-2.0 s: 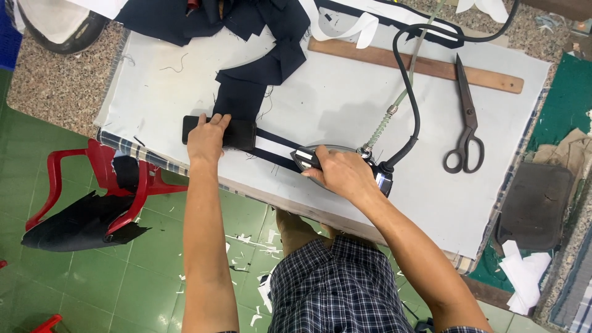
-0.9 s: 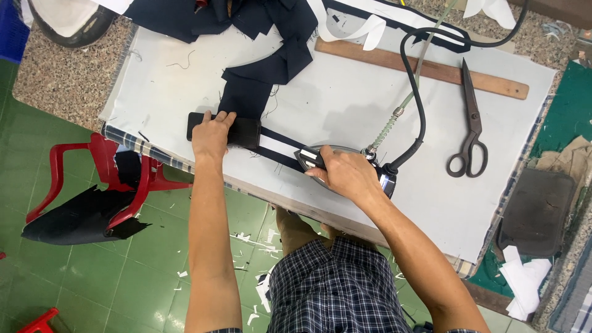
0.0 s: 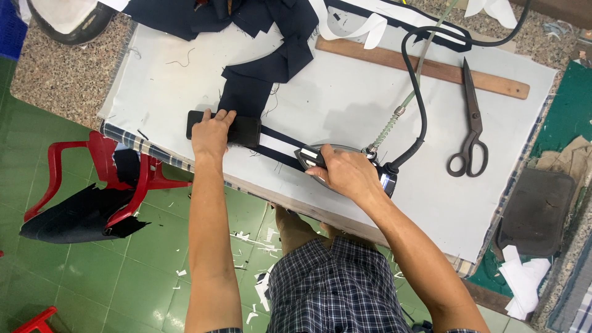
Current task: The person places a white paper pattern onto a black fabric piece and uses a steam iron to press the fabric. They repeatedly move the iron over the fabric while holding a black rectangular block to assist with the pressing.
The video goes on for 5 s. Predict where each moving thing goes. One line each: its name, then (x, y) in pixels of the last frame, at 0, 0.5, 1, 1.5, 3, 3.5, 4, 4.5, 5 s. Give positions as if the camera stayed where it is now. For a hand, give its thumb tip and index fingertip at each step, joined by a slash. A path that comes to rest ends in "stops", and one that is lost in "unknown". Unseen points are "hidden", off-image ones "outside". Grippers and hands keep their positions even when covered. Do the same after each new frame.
right hand: (310, 172)/(328, 160) (309, 171)/(328, 160) (309, 172)/(329, 161) (309, 172)/(327, 160) (308, 171)/(327, 161) (324, 169)/(336, 161) stops

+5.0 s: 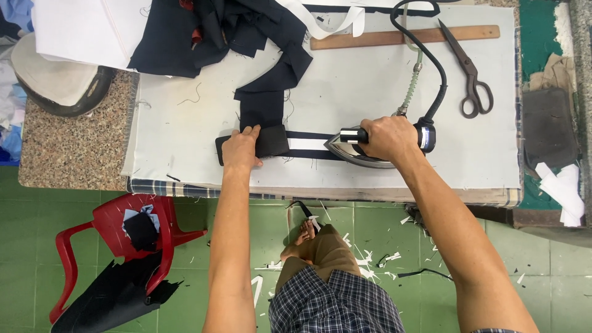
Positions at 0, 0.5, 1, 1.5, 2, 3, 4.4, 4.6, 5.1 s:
steam iron: (380, 144) (380, 143) (382, 140) (368, 136) (322, 136) stops
black rectangular block: (252, 145) (252, 145) (252, 144) (226, 144) (185, 135) stops
left hand: (259, 166)/(258, 129) (259, 166)/(258, 128) (260, 163)/(258, 127) (238, 163)/(233, 128) (205, 141)/(179, 130) stops
right hand: (367, 144)/(369, 138) (366, 144)/(370, 137) (357, 147)/(357, 130) (342, 145)/(345, 126) (294, 145)/(301, 129) (295, 142)/(303, 132) (297, 147)/(305, 131) stops

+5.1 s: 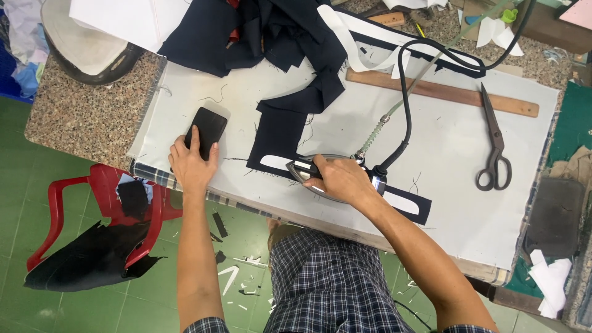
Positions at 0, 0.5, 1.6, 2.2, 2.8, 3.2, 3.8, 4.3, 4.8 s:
steam iron: (337, 178) (337, 177) (340, 176) (339, 176) (329, 171) (326, 170) (390, 194) (413, 200) (415, 205)
left hand: (216, 143)/(195, 127) (217, 143)/(196, 127) (217, 143)/(197, 126) (217, 142)/(196, 126) (215, 143)/(193, 126) (219, 144)/(198, 127) (314, 192)/(307, 171) (315, 193)/(309, 172) (242, 156)/(225, 137)
right hand: (308, 185)/(319, 169) (308, 185)/(320, 170) (309, 186)/(322, 171) (308, 184)/(322, 169) (307, 179)/(311, 160) (304, 177)/(319, 162) (362, 195)/(373, 183) (385, 201)/(395, 191) (386, 205)/(397, 194)

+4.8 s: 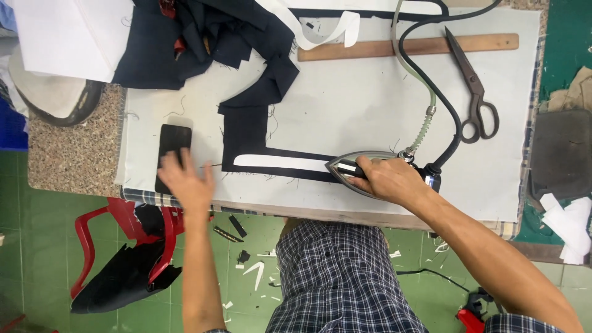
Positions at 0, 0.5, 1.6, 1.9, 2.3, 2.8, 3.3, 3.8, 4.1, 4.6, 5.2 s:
steam iron: (383, 176) (386, 176) (387, 177) (387, 176) (386, 177) (385, 176) (385, 176) (383, 178) (382, 176) (405, 176) (403, 178)
black rectangular block: (173, 158) (175, 160) (176, 159) (176, 159) (175, 159) (175, 160) (174, 159) (274, 169) (274, 164) (274, 164) (246, 162)
left hand: (211, 162)/(188, 148) (196, 157)/(167, 149) (196, 158)/(167, 150) (195, 158)/(167, 149) (195, 157)/(167, 150) (195, 158)/(167, 149) (194, 158)/(166, 149) (275, 185)/(280, 161) (280, 180)/(283, 155) (282, 180)/(281, 154) (257, 177)/(254, 151)
right hand: (353, 182)/(364, 168) (356, 188)/(367, 170) (358, 190)/(367, 171) (357, 189)/(367, 171) (357, 189)/(367, 171) (356, 189)/(367, 171) (356, 189)/(367, 171) (350, 192)/(363, 173) (350, 183)/(365, 172) (373, 187)/(387, 172) (372, 185)/(386, 172)

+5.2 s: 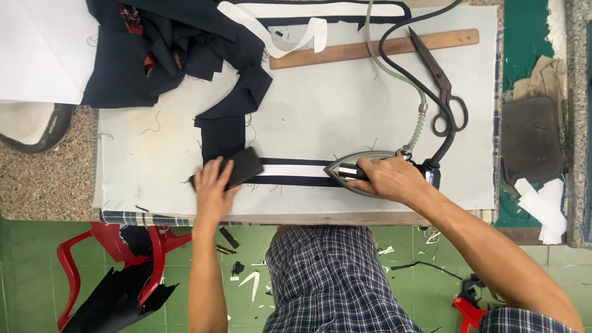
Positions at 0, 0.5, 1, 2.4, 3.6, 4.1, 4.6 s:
steam iron: (382, 175) (378, 174) (365, 175) (302, 174) stops
black rectangular block: (228, 172) (216, 172) (193, 177) (157, 176) (156, 177) (157, 177) (225, 218)
left hand: (239, 186)/(234, 160) (231, 186)/(220, 162) (210, 187)/(196, 163) (175, 178)/(152, 168) (176, 179)/(153, 169) (176, 179)/(152, 169) (239, 219)/(213, 212)
right hand: (352, 184)/(365, 171) (349, 183)/(362, 171) (335, 186)/(347, 170) (270, 189)/(283, 167) (271, 189)/(284, 168) (271, 188)/(285, 168) (273, 184)/(284, 168)

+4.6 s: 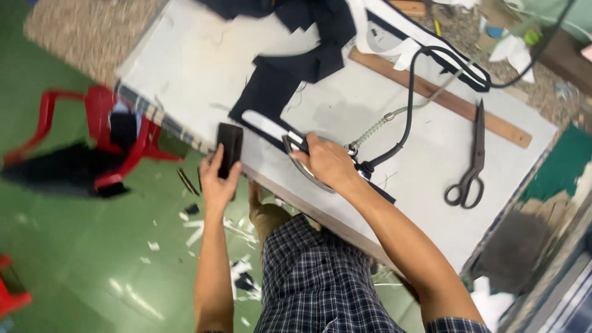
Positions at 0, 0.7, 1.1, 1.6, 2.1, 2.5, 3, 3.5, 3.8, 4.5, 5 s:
steam iron: (326, 163) (372, 207) (377, 208) (378, 210) (377, 211) (335, 168) (264, 123) (255, 120) (257, 120) (251, 119) (241, 119)
black rectangular block: (228, 157) (310, 262) (398, 276) (418, 258) (418, 257) (397, 223) (361, 187) (345, 180) (340, 173) (345, 171) (356, 180)
left hand: (238, 166)/(221, 145) (307, 267)/(299, 254) (414, 291)/(408, 270) (422, 272)/(440, 260) (426, 273)/(440, 259) (406, 222)/(418, 221) (363, 194)/(378, 187) (365, 182)/(367, 183) (361, 197)/(361, 175) (355, 191)/(364, 171) (357, 193)/(362, 178)
right hand: (294, 154)/(310, 147) (347, 207)/(365, 194) (355, 205)/(371, 195) (356, 208)/(372, 197) (355, 207)/(371, 194) (312, 163)/(331, 152) (235, 116)/(255, 104) (231, 112)/(243, 98) (229, 114)/(247, 101) (228, 111)/(248, 104) (267, 145)/(251, 110)

